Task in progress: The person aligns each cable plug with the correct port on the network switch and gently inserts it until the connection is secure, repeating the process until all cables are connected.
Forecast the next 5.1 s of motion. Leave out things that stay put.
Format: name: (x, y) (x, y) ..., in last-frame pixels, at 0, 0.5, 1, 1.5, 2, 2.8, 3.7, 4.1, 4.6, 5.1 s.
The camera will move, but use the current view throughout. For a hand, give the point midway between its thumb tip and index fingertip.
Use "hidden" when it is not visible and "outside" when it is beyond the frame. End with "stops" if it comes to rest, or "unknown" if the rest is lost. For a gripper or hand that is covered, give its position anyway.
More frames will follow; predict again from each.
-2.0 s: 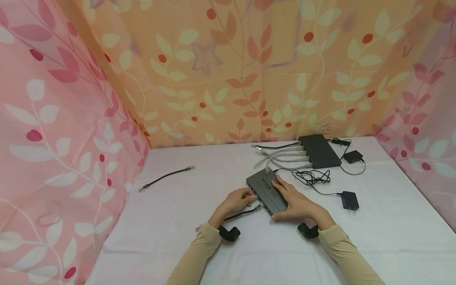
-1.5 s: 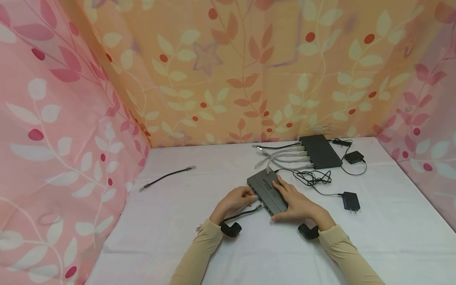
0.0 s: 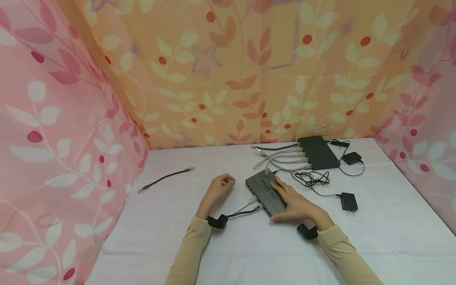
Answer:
short black network cable: (165, 177) (165, 177) (165, 177) (164, 177) (163, 178) (172, 187) (180, 193) (184, 195) (192, 197) (197, 206)
left hand: (234, 182) (206, 172) (193, 166) (185, 166) (186, 169) (195, 172) (210, 177) (215, 179) (226, 184) (235, 189)

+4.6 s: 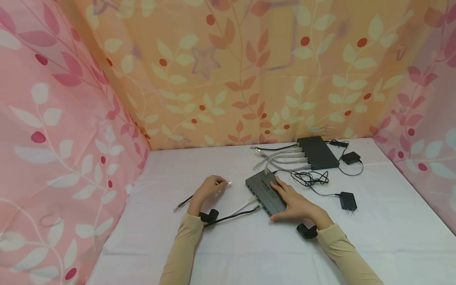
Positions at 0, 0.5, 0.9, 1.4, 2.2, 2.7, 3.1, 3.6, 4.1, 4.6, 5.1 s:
short black network cable: (192, 196) (198, 205) (201, 208) (203, 214) (204, 215) (203, 217) (206, 214) (204, 215) (203, 215) (203, 215) (210, 211)
left hand: (226, 184) (235, 188) (240, 193) (244, 194) (246, 195) (246, 195) (247, 193) (247, 194) (247, 193) stops

